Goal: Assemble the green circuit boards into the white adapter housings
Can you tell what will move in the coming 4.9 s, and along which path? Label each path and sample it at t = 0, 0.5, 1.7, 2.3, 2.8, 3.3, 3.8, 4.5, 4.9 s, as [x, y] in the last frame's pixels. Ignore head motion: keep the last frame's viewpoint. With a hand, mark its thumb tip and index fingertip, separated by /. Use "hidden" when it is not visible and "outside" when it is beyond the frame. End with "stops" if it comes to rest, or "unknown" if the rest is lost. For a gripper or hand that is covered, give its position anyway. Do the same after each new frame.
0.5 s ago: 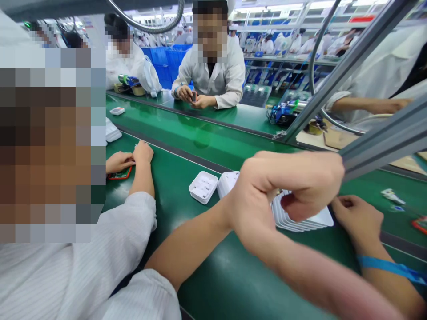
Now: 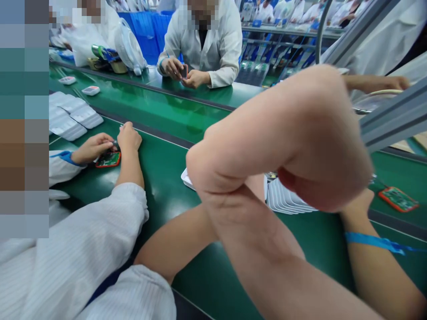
green circuit board in orange frame: [398, 199] [370, 189] [304, 279] [304, 286] [317, 292] [325, 295] [322, 295] [320, 294] outside

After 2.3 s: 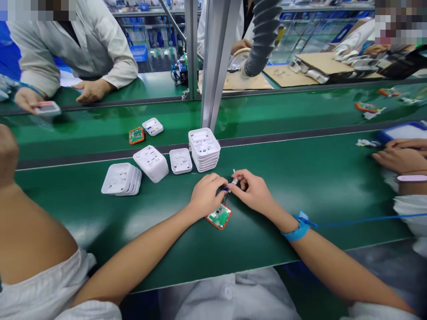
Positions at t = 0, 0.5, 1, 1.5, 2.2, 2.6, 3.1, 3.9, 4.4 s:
green circuit board in orange frame: [219, 215] [220, 214] [223, 212] [222, 214] [221, 214] [251, 225] [267, 225] [240, 246] hidden
white adapter housing: [204, 141] [204, 141] [204, 141] [204, 141] [204, 141] [204, 141] [209, 140] [211, 226] [213, 225]
left hand: [224, 190]/[227, 187] [224, 186]/[228, 184] [225, 187]/[226, 190] [224, 189]/[223, 192] [222, 187]/[222, 190] [216, 161]/[208, 140] [213, 165]/[204, 119] [212, 245]/[200, 252] [209, 246]/[209, 225]
right hand: [229, 184]/[232, 177] [237, 179]/[234, 169] [235, 180]/[233, 185] [235, 184]/[233, 189] [231, 184]/[230, 190] [234, 188]/[234, 178] [241, 193]/[233, 189] [215, 216]/[214, 218] [216, 214]/[213, 217]

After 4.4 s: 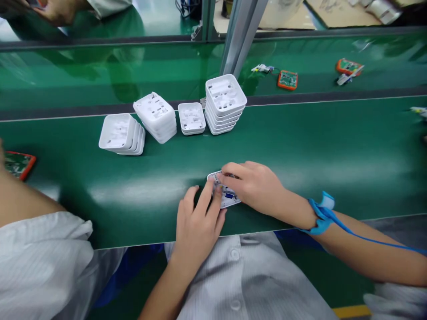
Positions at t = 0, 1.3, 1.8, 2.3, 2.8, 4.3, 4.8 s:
green circuit board in orange frame: hidden hidden hidden hidden [245, 178] [316, 111] [272, 39]
white adapter housing: [224, 189] [220, 190] [217, 193] [217, 194] [222, 193] [307, 79] [271, 20]
green circuit board in orange frame: [350, 68] [350, 68] [350, 68] [350, 68] [350, 68] [350, 68] [251, 61]
left hand: [220, 208]/[221, 189] [221, 207]/[219, 180] [221, 208]/[218, 182] [220, 207]/[215, 180] [220, 207]/[220, 186] [251, 173]/[258, 167] [245, 176]/[248, 168]
right hand: [229, 178]/[224, 181] [224, 184]/[226, 191] [222, 186]/[224, 192] [220, 186]/[223, 192] [235, 187]/[240, 192] [279, 96]/[284, 91] [246, 78]/[253, 62]

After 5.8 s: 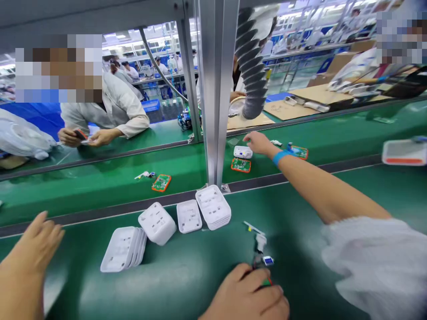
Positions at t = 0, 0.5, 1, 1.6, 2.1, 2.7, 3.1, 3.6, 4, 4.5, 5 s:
green circuit board in orange frame: [266, 283] [264, 273] outside outside outside outside outside outside outside outside outside
clear plastic cover: [234, 140] [253, 166] [290, 214] [275, 212] [285, 198] [274, 199] [282, 205] stops
left hand: outside/[276, 301] [164, 230]/[174, 232] outside outside [280, 319]/outside [275, 315]/[286, 309] [259, 285]/[265, 284] [247, 272]/[261, 277] [240, 270]/[253, 276] [262, 280]/[260, 271] [255, 278]/[262, 281]
right hand: [245, 144]/[243, 144] [234, 129]/[236, 126] [288, 215]/[286, 213] [278, 216]/[279, 217] [290, 203]/[289, 205] [276, 220]/[275, 199] [288, 279]/[283, 260] [270, 290]/[264, 273] [257, 259]/[260, 257] [271, 276]/[266, 271] [266, 268]/[258, 258]

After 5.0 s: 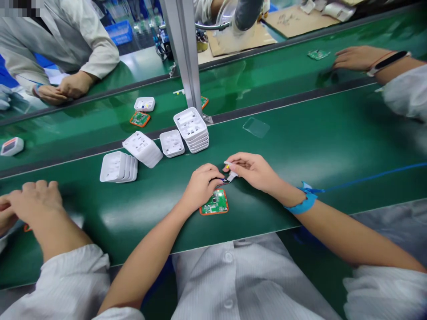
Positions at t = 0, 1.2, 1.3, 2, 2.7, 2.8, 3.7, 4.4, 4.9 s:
green circuit board in orange frame: [214, 203] [213, 205] [213, 204] [223, 200] [248, 194] [245, 191] [217, 172] [237, 164] [233, 163]
white adapter housing: [138, 145] [138, 145] [138, 145] [138, 145] [175, 172] [193, 176] [203, 184] [206, 180] [205, 178]
left hand: [222, 180]/[226, 180] [214, 178]/[216, 172] [214, 178]/[215, 174] [180, 166]/[177, 160] [173, 165]/[169, 171] [188, 166]/[185, 180] [206, 179]/[197, 187] [208, 181]/[193, 187] [210, 183]/[194, 187]
right hand: [227, 167]/[224, 165] [222, 173]/[223, 178] [222, 173]/[225, 180] [230, 169]/[228, 172] [229, 167]/[225, 170] [224, 170]/[217, 172] [208, 176]/[209, 180] stops

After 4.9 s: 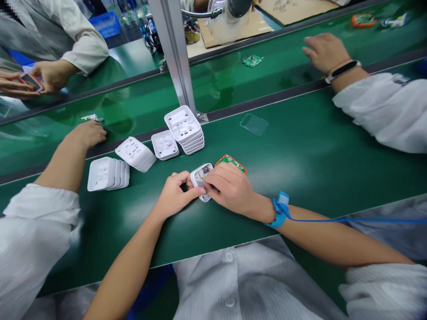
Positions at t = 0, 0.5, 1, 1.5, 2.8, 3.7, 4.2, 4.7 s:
green circuit board in orange frame: [231, 165] [231, 164] [229, 164] [228, 165] [215, 170] hidden hidden [187, 70]
white adapter housing: [202, 181] [202, 179] [201, 179] [200, 179] [193, 185] [196, 193] [199, 189] [196, 54]
left hand: [207, 188]/[191, 191] [209, 186]/[192, 191] [209, 185]/[194, 190] [208, 186]/[193, 189] [192, 173]/[188, 180] [194, 180]/[192, 186] [197, 182]/[197, 179] [196, 181]/[196, 178]
right hand: [206, 182]/[207, 187] [206, 180]/[210, 187] [203, 182]/[210, 189] [201, 183]/[204, 190] [209, 179]/[208, 178] [201, 188]/[196, 172] [210, 178]/[211, 171] unknown

